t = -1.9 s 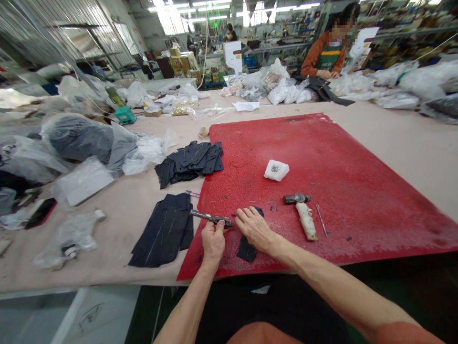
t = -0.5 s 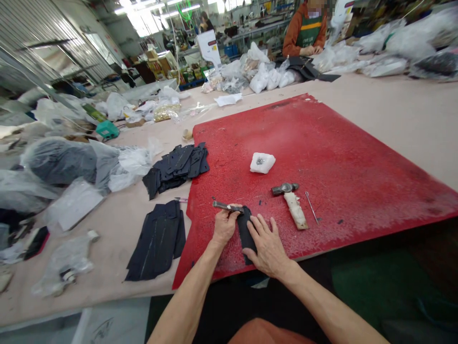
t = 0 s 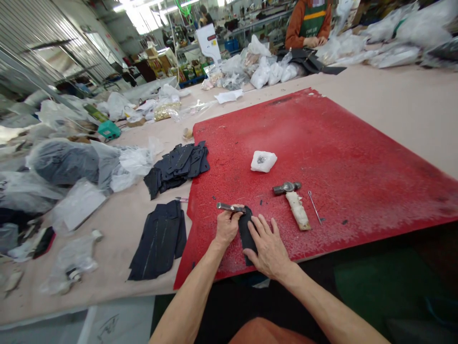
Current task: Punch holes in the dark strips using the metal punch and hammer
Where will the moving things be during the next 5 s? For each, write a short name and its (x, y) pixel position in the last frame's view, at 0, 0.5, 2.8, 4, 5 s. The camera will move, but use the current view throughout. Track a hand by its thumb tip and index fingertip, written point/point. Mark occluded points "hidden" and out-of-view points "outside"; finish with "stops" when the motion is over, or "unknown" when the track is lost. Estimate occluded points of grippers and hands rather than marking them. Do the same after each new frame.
metal punch: (232, 207) (234, 207) (244, 206) (217, 197) (229, 218)
hammer with white wrapped handle: (294, 201) (294, 201) (268, 175) (287, 197) (287, 197)
dark strip: (247, 236) (247, 236) (247, 236) (245, 223) (240, 208)
left hand: (240, 211)/(244, 208) (240, 211)/(245, 208) (243, 213)/(246, 212) (228, 201)/(231, 200) (238, 223)/(242, 220)
right hand: (247, 248)/(248, 224) (247, 248)/(248, 223) (268, 221)/(245, 189) (249, 241)/(246, 220) (253, 229)/(246, 212)

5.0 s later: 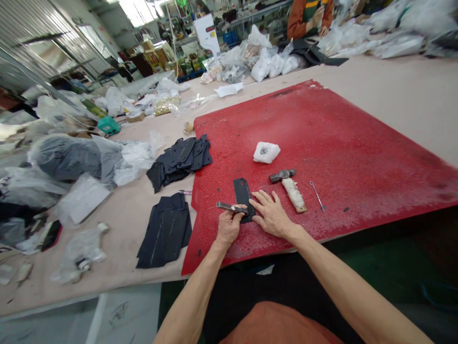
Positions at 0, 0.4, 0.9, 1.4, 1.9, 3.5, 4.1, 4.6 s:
metal punch: (233, 207) (233, 209) (234, 212) (236, 209) (239, 209) (249, 209) (242, 209) (216, 206)
hammer with white wrapped handle: (289, 187) (289, 187) (289, 187) (289, 187) (289, 185) hidden (290, 188) (295, 197)
left hand: (241, 212)/(245, 208) (242, 213)/(247, 209) (241, 214)/(246, 210) (243, 213)/(248, 209) (244, 215)/(248, 211) (246, 217)/(249, 216) (244, 215)/(248, 212) (226, 207)/(229, 207)
right hand: (256, 217)/(249, 202) (256, 216)/(250, 201) (256, 216)/(250, 200) (256, 215)/(251, 200) (280, 196)/(283, 183) unknown

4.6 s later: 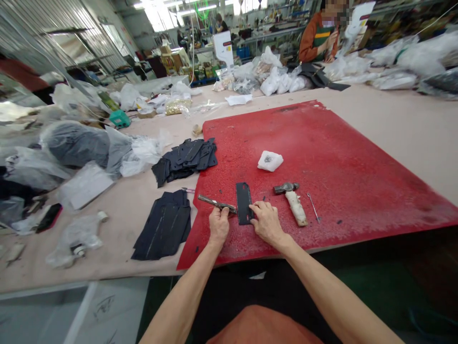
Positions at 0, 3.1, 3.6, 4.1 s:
metal punch: (218, 204) (205, 220) stops
dark strip: (244, 204) (188, 154) stops
left hand: (227, 207)/(230, 207) (212, 224)/(217, 222) stops

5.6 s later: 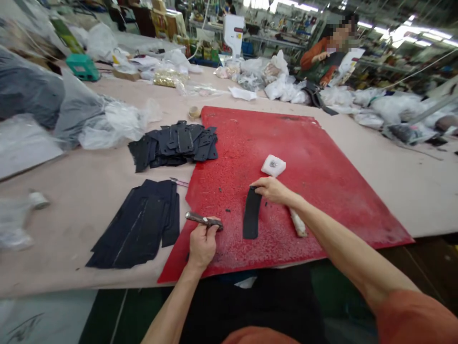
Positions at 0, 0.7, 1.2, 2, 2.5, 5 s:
metal punch: (205, 221) (212, 213) (239, 199) (242, 197) (247, 198) (253, 198)
hammer with white wrapped handle: (296, 219) (296, 219) (296, 219) (296, 219) (296, 219) (287, 194)
dark strip: (251, 212) (248, 224) (249, 230) stops
left hand: (215, 225)/(219, 222) (224, 217)/(227, 215) (248, 204)/(251, 202) (251, 203)/(254, 201) (251, 203)/(255, 202) (252, 206)/(255, 205)
right hand: (257, 190)/(251, 187) (252, 242)/(253, 216) (256, 248)/(255, 222) (257, 247)/(257, 220) (257, 246)/(257, 219) (313, 217)/(301, 190)

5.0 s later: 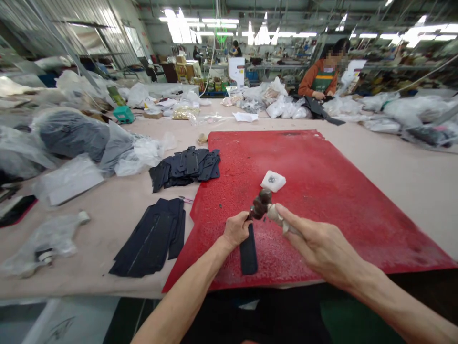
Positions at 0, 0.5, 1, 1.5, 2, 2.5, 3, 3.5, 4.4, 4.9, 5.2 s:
metal punch: (250, 215) (247, 215) (241, 219) (234, 225) (236, 228) (237, 230) (237, 230) (241, 231) (251, 233) stops
hammer with white wrapped handle: (273, 211) (287, 216) (289, 222) (289, 222) (289, 222) (289, 222) (289, 222) (289, 222) (315, 190) (354, 205) (315, 217)
dark strip: (248, 249) (248, 249) (248, 244) (247, 221) stops
right hand: (287, 232)/(277, 207) (275, 235)/(276, 220) (247, 275)/(247, 243) (253, 247)/(251, 224) (258, 242)/(252, 227) (258, 242)/(253, 226) (258, 242)/(254, 225) (261, 241)/(256, 226) (308, 220)/(319, 188) (308, 249)/(315, 202) unknown

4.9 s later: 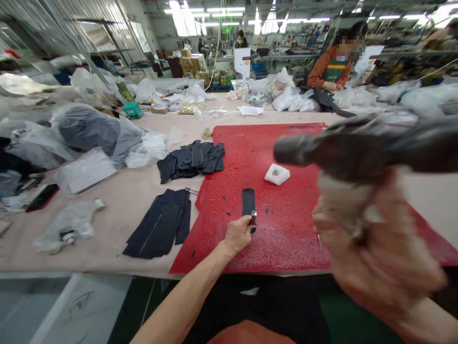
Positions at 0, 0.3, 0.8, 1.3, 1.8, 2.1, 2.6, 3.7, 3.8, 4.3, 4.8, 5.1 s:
metal punch: (253, 220) (253, 219) (252, 221) (244, 218) (217, 221) (220, 229) (223, 229) (228, 230) (227, 230) (221, 228) (218, 226) (216, 224)
hammer with white wrapped handle: (351, 186) (314, 203) (290, 214) (292, 218) stops
dark strip: (249, 208) (249, 208) (249, 208) (249, 208) (248, 210) (245, 211) (237, 200) (191, 162) (191, 162) hidden hidden hidden
dark strip: hidden hidden hidden hidden hidden hidden hidden (180, 227) (177, 227) (216, 187) (251, 236) (249, 235)
left hand: (250, 226)/(253, 226) (249, 226)/(253, 226) (249, 227)/(254, 225) (248, 222)/(252, 220) (226, 226)/(230, 224) (223, 233)/(229, 229) (224, 239)/(227, 237) (228, 240)/(231, 237) (227, 240)/(230, 236) (224, 232)/(228, 227) (225, 229)/(229, 225) (226, 226)/(230, 223)

